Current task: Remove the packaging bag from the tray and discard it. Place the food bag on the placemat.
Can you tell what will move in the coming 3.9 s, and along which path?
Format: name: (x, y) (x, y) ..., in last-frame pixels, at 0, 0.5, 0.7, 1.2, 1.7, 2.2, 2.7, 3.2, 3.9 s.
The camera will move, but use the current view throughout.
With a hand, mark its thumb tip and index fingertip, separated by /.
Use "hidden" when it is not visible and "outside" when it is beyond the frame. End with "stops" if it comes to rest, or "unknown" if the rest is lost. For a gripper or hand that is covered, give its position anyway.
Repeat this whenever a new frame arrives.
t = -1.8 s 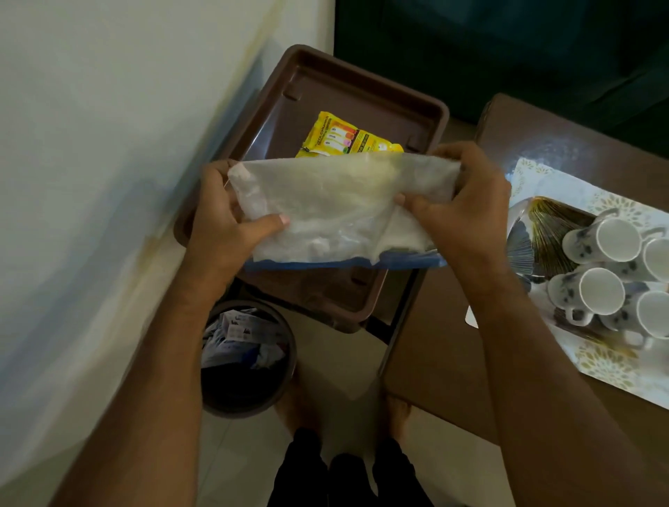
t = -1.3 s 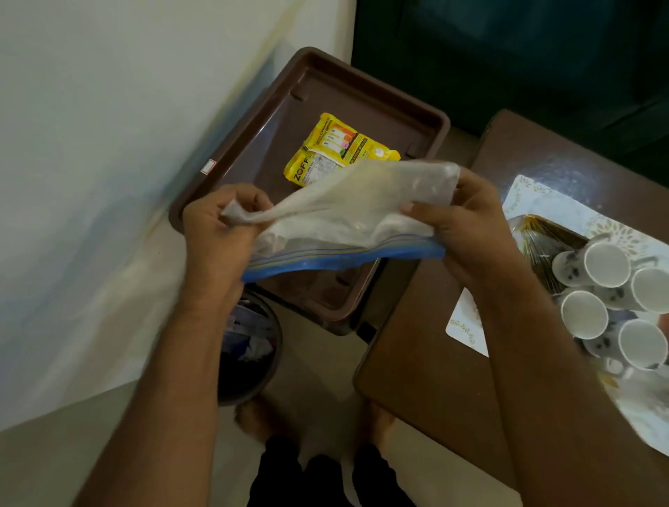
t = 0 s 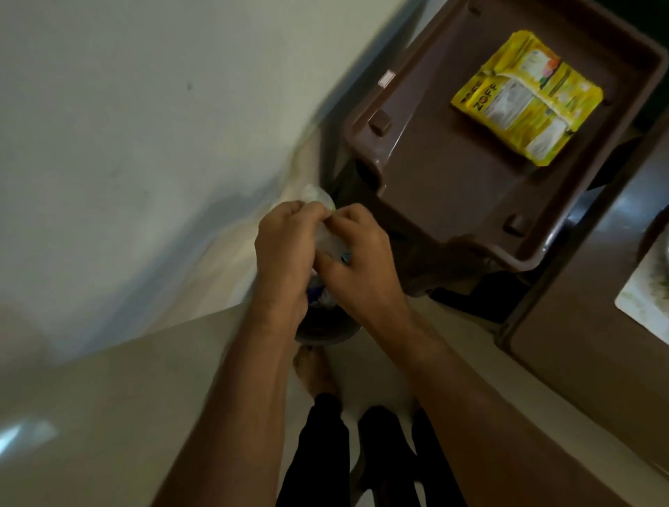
clear plastic zip bag: (326, 230) (317, 284) (324, 292) (329, 293) (339, 291) (349, 289) stops
yellow soya chunks packet: (528, 98) (528, 98) (528, 98) (528, 98) (528, 98) (528, 98) (528, 98) (498, 98) (448, 118)
left hand: (323, 211)/(331, 210) (308, 280)/(312, 271) (316, 279)/(316, 276) (325, 299)/(319, 275) (336, 268)/(315, 230) (385, 201)/(361, 146) (470, 140)/(455, 83) (490, 124)/(466, 93) (407, 54)/(469, 81)
right hand: (319, 253)/(316, 229) (329, 295)/(317, 269) (339, 308)/(336, 284) (333, 297)/(338, 274) (346, 275)/(353, 234) (413, 200)/(427, 154) (525, 116)/(549, 73) (546, 92)/(578, 49) (478, 129)/(495, 86)

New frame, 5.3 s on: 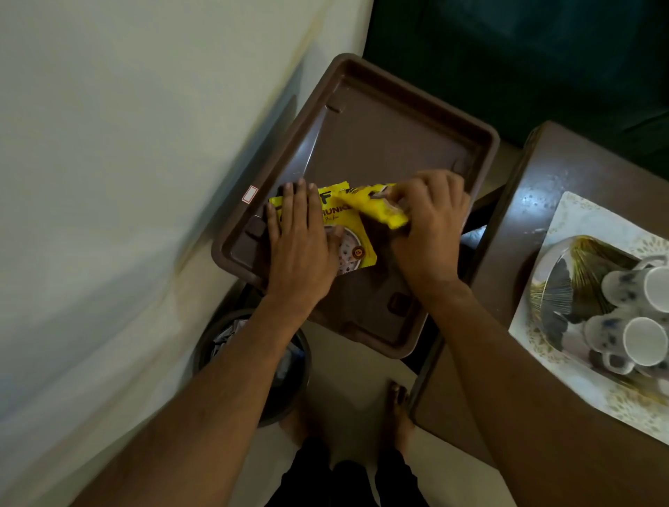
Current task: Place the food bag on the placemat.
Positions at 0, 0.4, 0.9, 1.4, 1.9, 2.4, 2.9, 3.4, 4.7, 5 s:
yellow soya chunks packet: (326, 230) (323, 229) (324, 229) (323, 229) (324, 230) (326, 227) (322, 225) (323, 226) (458, 251) (581, 275)
yellow soya chunks packet: (376, 204) (386, 217) (400, 214) (394, 212) (395, 215) (397, 212) (398, 208) (400, 209) (581, 271) outside
left hand: (337, 223)/(308, 183) (333, 226)/(305, 183) (335, 227)/(305, 183) (333, 225)/(306, 182) (332, 225)/(306, 182) (336, 221)/(308, 175) (314, 230)/(274, 196) (314, 222)/(290, 206) (472, 233)/(460, 229) (596, 258)/(585, 256)
right hand: (400, 212)/(398, 198) (404, 245)/(404, 222) (371, 224)/(381, 185) (409, 167)/(423, 157) (421, 169)/(429, 165) (403, 181)/(441, 157) (389, 203)/(435, 163) (391, 216)/(414, 190) (569, 259)/(569, 243) outside

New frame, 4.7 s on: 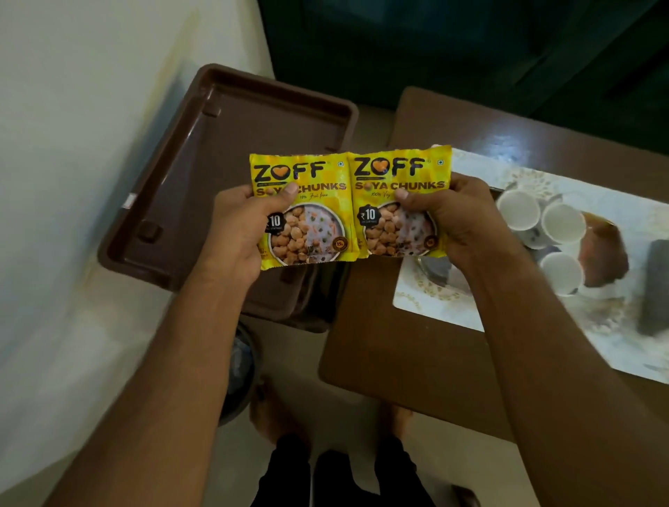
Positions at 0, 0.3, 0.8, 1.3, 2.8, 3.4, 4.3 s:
yellow soya chunks packet: (303, 210) (416, 207) (475, 209) (460, 209) (456, 224) (490, 220) (490, 220)
yellow soya chunks packet: (400, 203) (529, 212) (655, 244) outside (616, 261) (657, 258) (657, 258)
left hand: (302, 190)/(297, 190) (408, 189)/(401, 189) (468, 183)/(457, 189) (457, 185)/(445, 190) (437, 197)/(438, 206) (533, 274)/(509, 237) (541, 263)/(522, 221)
right hand: (395, 196)/(404, 184) (518, 199)/(522, 192) (638, 226)/(652, 223) (668, 237)/outside (617, 256)/(647, 233) (560, 271)/(593, 250) (559, 267)/(590, 240)

